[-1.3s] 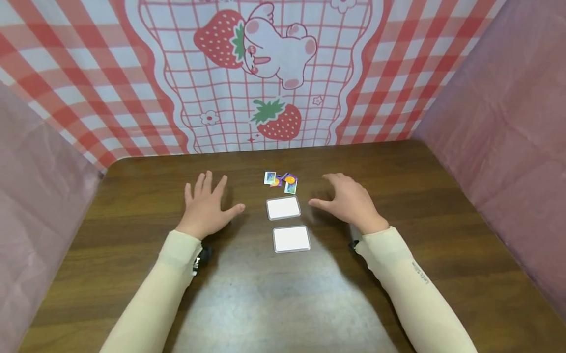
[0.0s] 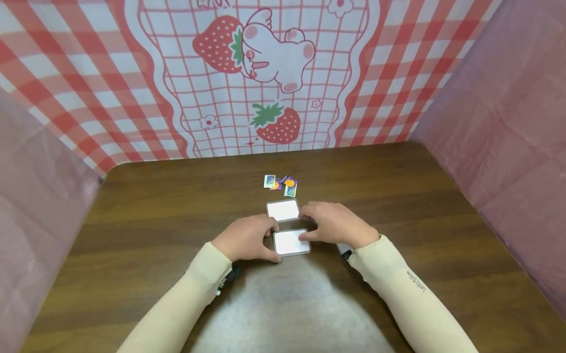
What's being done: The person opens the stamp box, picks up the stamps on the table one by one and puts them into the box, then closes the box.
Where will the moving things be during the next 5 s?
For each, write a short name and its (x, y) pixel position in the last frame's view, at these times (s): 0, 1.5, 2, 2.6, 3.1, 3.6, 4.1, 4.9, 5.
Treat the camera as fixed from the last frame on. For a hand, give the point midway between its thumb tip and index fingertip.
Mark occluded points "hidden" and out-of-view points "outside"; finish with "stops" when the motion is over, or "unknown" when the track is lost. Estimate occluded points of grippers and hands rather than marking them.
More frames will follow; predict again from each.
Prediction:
clear plastic box lid: (292, 242) (285, 232) stops
white stamp box base: (292, 243) (285, 233) stops
left hand: (285, 245) (279, 236) (279, 240) (278, 238) (278, 238) (273, 226) (275, 238) stops
right hand: (305, 230) (296, 228) (292, 237) stops

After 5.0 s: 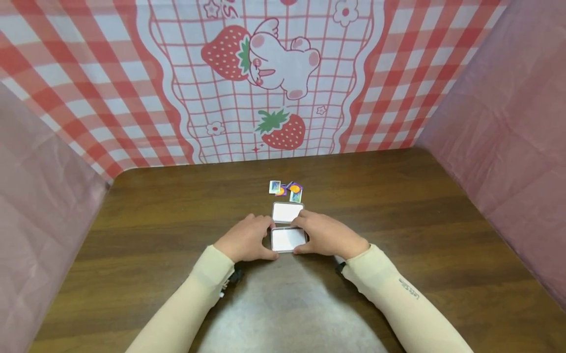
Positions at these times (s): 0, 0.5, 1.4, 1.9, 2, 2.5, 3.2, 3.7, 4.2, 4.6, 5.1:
clear plastic box lid: (289, 239) (290, 236) (303, 221) (320, 207) (321, 207) (329, 205) (337, 208) stops
right hand: (297, 240) (299, 237) (311, 222) (327, 212) (329, 212) (337, 207) (345, 209) (346, 211) (345, 212) (344, 205) (336, 202)

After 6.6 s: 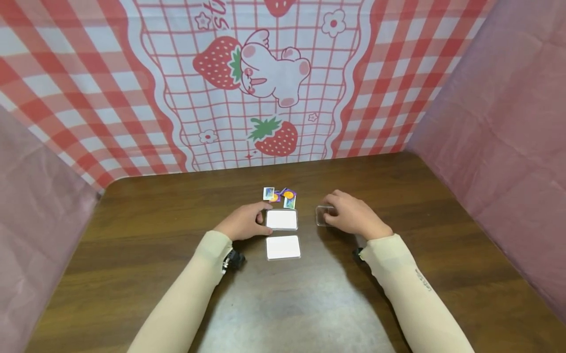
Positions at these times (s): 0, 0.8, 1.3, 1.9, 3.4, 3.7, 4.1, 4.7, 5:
right hand: (327, 210) (325, 214) (304, 213) (290, 217) stops

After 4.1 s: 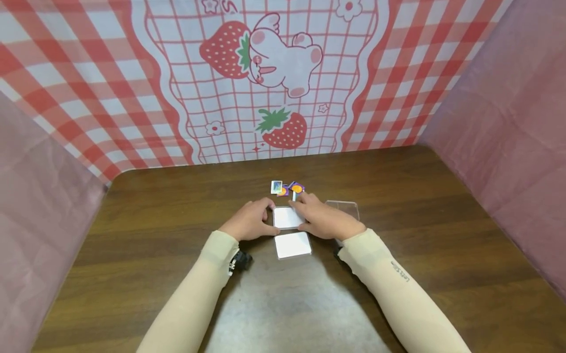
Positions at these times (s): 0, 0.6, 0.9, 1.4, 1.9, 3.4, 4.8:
clear plastic box lid: (289, 217) (289, 217) (289, 216) (290, 214) (291, 209) (297, 208) (327, 210)
right hand: (298, 215) (298, 217) (299, 215) (299, 213) (301, 208) (306, 209) (336, 214)

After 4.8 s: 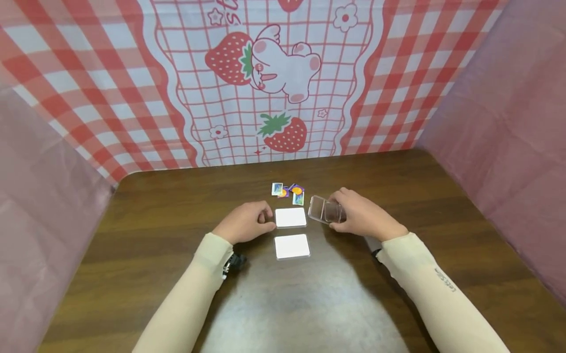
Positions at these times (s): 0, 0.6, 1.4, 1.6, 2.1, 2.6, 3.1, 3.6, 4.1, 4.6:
clear plastic box lid: (325, 211) (339, 228) (344, 237) stops
left hand: (279, 221) (278, 219) (278, 219) (278, 220) (282, 234) (284, 250) (287, 246) stops
right hand: (335, 215) (350, 229) (355, 237) (355, 238) (349, 221) (325, 202) stops

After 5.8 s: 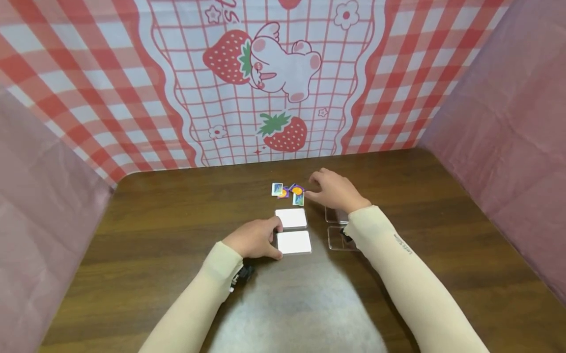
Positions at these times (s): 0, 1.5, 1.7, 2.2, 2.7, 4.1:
purple and orange stamp: (297, 190) (296, 193) (295, 195) (295, 195) (297, 195) (309, 203)
right hand: (313, 190) (303, 192) (304, 194) (303, 194) (305, 195) (316, 206)

